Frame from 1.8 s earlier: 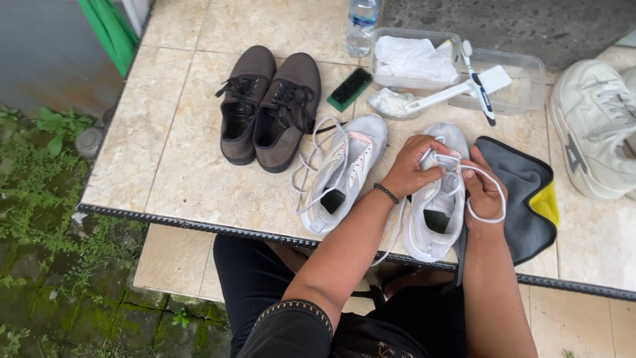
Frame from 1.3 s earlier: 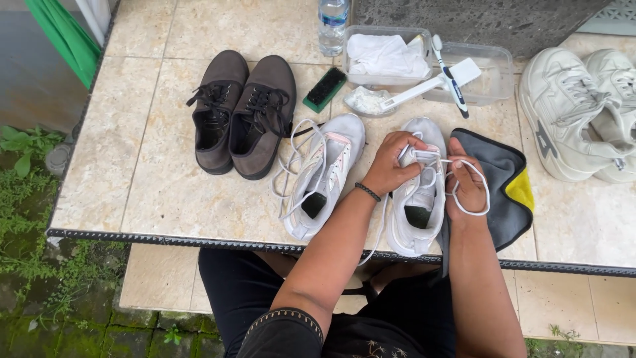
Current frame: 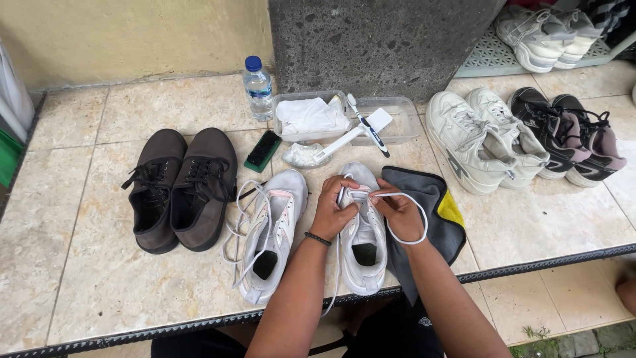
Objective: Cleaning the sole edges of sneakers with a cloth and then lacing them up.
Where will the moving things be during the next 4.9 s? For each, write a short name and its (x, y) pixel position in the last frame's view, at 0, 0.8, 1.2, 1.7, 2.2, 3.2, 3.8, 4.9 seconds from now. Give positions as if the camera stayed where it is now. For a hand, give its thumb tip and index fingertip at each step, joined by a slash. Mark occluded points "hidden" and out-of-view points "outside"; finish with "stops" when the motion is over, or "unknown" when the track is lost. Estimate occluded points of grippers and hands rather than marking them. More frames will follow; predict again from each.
left hand: (358, 205)/(357, 187) (358, 205)/(357, 187) (358, 207)/(357, 186) (358, 207)/(357, 187) (357, 206)/(355, 186) (359, 208)/(356, 186) (364, 206)/(355, 184) (356, 199)/(347, 179)
right hand: (369, 200)/(368, 194) (379, 192)/(378, 188) (389, 189)/(385, 188) (378, 192)/(376, 191) (375, 194)/(374, 191) (375, 195)/(375, 190) (371, 196)/(372, 191) (375, 192)/(374, 193)

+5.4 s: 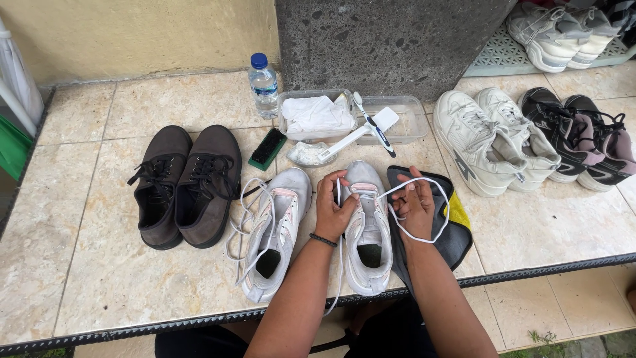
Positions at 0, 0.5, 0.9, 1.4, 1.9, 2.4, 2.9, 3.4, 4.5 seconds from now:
left hand: (357, 196)/(345, 172) (355, 194)/(355, 180) (366, 198)/(364, 187) (371, 200)/(367, 190) (372, 206)/(369, 199) (358, 191)/(353, 188) (366, 210)/(347, 210) (354, 197)/(349, 193) (347, 193)/(343, 201)
right hand: (411, 184)/(412, 169) (415, 186)/(402, 184) (404, 186)/(394, 187) (376, 183)/(364, 166) (378, 179)/(366, 164) (374, 190)/(375, 179) (387, 182)/(389, 181) (376, 199)/(378, 193) (383, 194)/(384, 197)

